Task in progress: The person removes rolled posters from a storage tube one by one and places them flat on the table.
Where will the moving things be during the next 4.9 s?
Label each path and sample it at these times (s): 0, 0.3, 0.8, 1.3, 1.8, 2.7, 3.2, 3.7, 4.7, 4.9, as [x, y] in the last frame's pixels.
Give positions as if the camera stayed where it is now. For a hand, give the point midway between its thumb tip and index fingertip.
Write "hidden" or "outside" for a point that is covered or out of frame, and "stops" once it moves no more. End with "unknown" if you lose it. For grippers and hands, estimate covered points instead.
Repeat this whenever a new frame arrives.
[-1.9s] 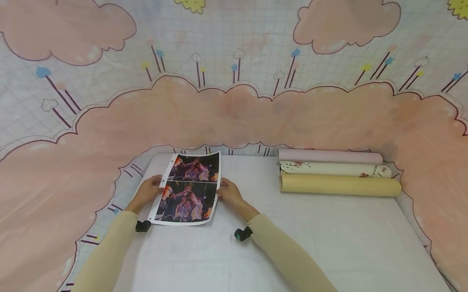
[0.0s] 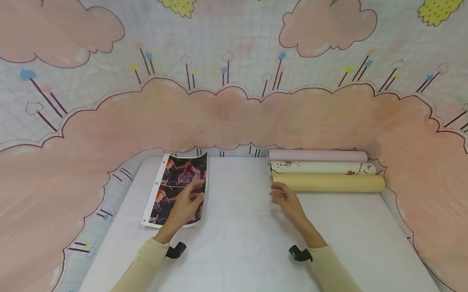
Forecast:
white floral storage tube: [323, 168] [323, 168] [323, 168] [323, 168] [323, 168] [323, 168] [324, 167] [326, 167] [330, 160] [332, 162]
left hand: [199, 187] [215, 185] [233, 181] [247, 174] [257, 169] [265, 170] [268, 168] [275, 162] [272, 156] [270, 157]
right hand: [267, 189] [280, 189] [291, 187] [298, 183] [307, 171] [295, 169] [296, 168] [298, 167] [304, 162] [304, 162]

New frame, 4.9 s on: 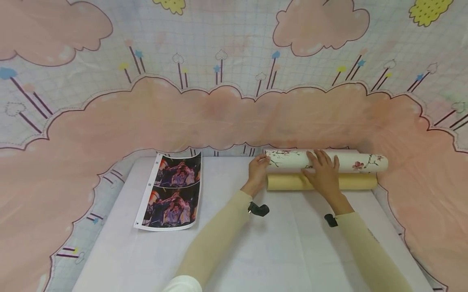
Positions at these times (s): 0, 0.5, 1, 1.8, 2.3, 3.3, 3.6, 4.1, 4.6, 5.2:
white floral storage tube: [326, 161] [326, 168] [322, 177] [310, 195] [305, 202] stops
left hand: [265, 157] [261, 163] [255, 174] [246, 191] [243, 198] [230, 200] [233, 199] [232, 200] [223, 198] [222, 198]
right hand: [299, 162] [299, 168] [293, 178] [282, 194] [279, 201] [278, 204] stops

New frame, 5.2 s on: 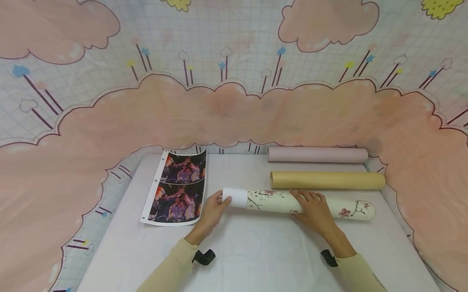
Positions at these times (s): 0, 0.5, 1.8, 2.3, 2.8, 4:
white floral storage tube: [311, 204] [312, 205] [311, 206] [314, 206] [317, 207] [330, 205]
World Champions poster: [235, 198] [234, 196] [228, 195] stops
left hand: [226, 195] [219, 195] [211, 193] [205, 191] [199, 189] [184, 188]
right hand: [286, 203] [288, 203] [287, 204] [289, 204] [292, 204] [304, 202]

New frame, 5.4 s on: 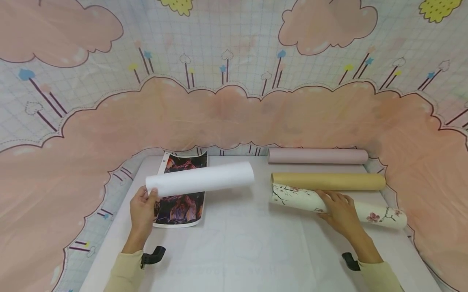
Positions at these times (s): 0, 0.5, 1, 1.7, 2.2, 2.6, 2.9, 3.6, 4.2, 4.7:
white floral storage tube: [339, 206] [330, 206] [328, 204] [335, 200] [334, 194] [334, 190] [333, 185] [332, 181] stops
yellow storage tube: [328, 181] [328, 181] [328, 181] [328, 181] [328, 177] [326, 172] [323, 168] stops
World Champions poster: [200, 179] [193, 177] [189, 177] [192, 179] [193, 179] [194, 181] [196, 181] [203, 184] [219, 188] [241, 202]
left hand: [151, 186] [144, 186] [139, 186] [142, 186] [142, 188] [144, 189] [146, 189] [153, 190] [169, 185] [195, 180]
right hand: [312, 203] [305, 202] [305, 201] [312, 199] [310, 192] [311, 188] [312, 183] [313, 180] [306, 177] [285, 187]

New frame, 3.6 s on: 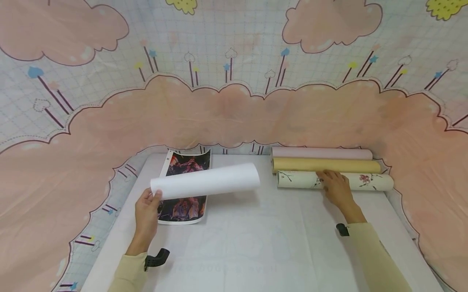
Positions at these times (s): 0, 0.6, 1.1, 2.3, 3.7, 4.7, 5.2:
World Champions poster: [206, 182] [222, 186] [244, 200] [252, 189] [241, 176] [246, 190] [256, 189]
left hand: [157, 188] [173, 183] [198, 178] [208, 161] [234, 183] [233, 189] [231, 185]
right hand: [316, 180] [309, 177] [288, 186] [266, 204] [246, 202] [261, 191] [266, 188]

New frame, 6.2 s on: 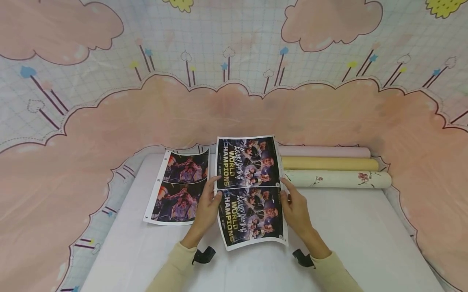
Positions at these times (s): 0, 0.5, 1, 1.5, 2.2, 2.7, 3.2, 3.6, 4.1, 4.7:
World Champions poster: [249, 188] [254, 190] [254, 195] [257, 191] [257, 195] [251, 187] [236, 167] [232, 162] [245, 168] [264, 183]
left hand: [217, 184] [217, 184] [216, 188] [219, 191] [220, 193] [217, 189] [203, 180] [205, 180] [212, 188] [202, 184]
right hand: [275, 185] [281, 184] [281, 188] [286, 189] [283, 190] [290, 186] [282, 192] [268, 192] [283, 186] [308, 186]

